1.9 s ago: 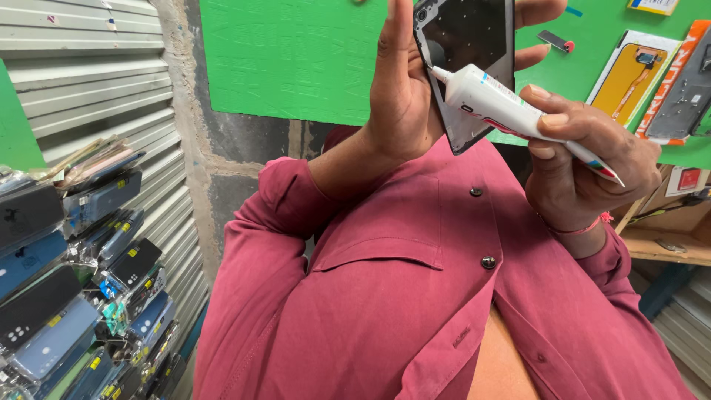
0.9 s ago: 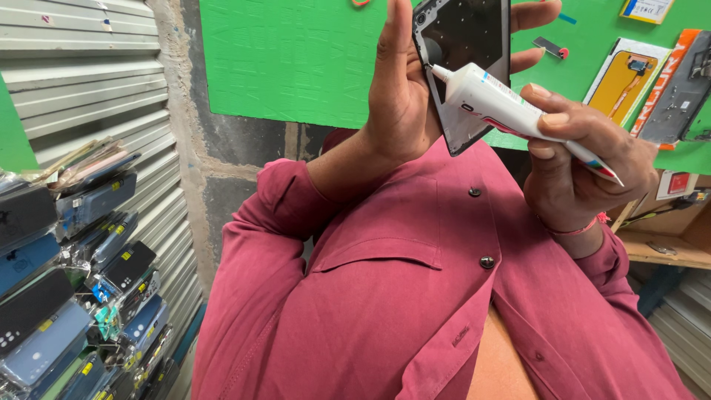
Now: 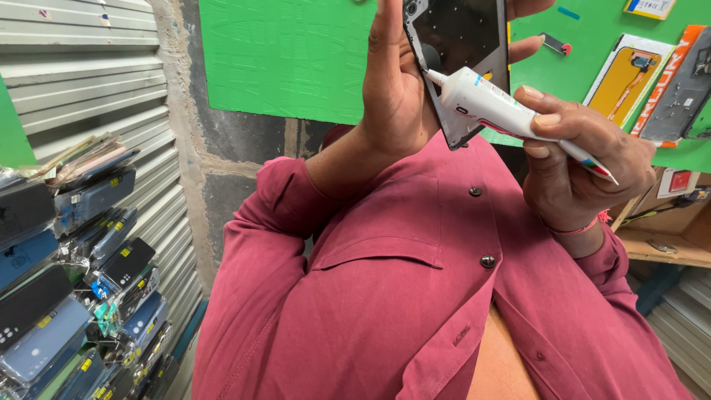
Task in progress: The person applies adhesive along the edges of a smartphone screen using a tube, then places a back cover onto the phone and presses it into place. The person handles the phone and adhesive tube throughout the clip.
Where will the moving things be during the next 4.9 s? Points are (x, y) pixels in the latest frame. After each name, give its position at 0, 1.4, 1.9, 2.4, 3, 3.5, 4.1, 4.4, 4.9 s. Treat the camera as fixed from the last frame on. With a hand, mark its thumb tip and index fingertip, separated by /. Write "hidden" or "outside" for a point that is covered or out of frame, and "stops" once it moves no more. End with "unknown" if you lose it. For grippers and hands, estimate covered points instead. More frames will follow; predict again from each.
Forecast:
black and grey smartphone frame: (461, 51) (452, 46) (442, 44) (438, 45) (437, 46) (440, 47) (434, 44) (431, 43) (429, 42)
left hand: (382, 1)/outside outside/(457, 9) outside/(448, 2) outside/(443, 4) outside/(436, 6) (357, 3)/(436, 6) (345, 1)/(437, 9) stops
right hand: (528, 134)/(546, 120) (522, 134)/(542, 120) (544, 140)/(555, 116) (524, 133)/(537, 117) (523, 132)/(535, 115) (526, 132)/(539, 115) (518, 132)/(532, 116) stops

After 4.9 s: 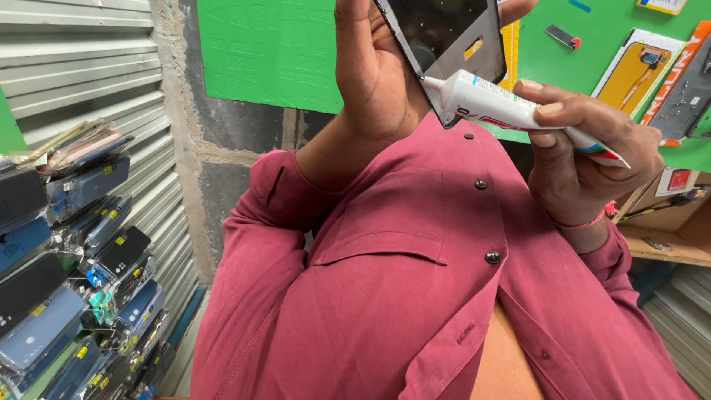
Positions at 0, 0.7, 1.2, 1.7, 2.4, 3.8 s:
black and grey smartphone frame: (442, 29) (439, 23) (437, 22) (436, 19) (434, 20) (424, 21)

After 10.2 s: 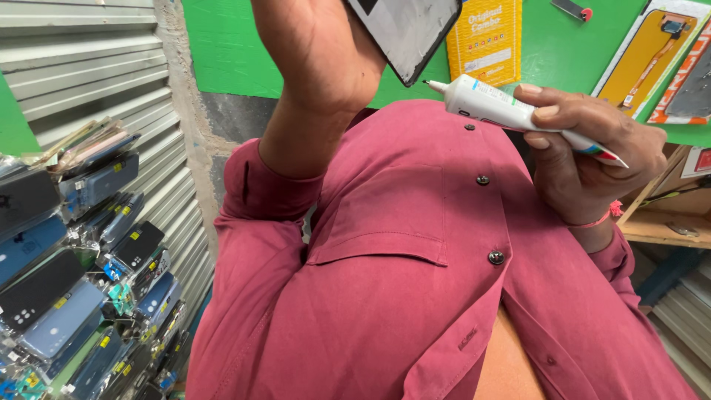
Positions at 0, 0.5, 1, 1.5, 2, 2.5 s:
white adhesive tube: (520, 117) (526, 122) (527, 121) (558, 107) (576, 105) (588, 99)
right hand: (524, 123)/(544, 108) (537, 130)/(555, 118) (535, 134)/(554, 118) (549, 127)/(588, 105) (575, 126)/(603, 106) (594, 127)/(617, 102)

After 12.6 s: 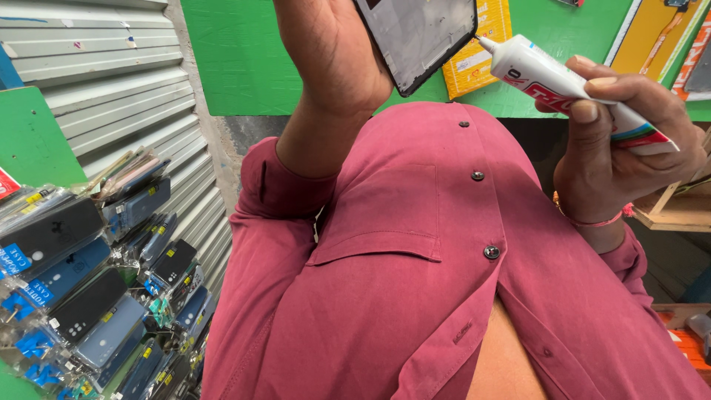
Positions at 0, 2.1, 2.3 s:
white adhesive tube: (572, 94) (589, 99) (638, 72)
right hand: (583, 103)/(601, 85) (628, 119)/(627, 92) (683, 98)/(660, 69)

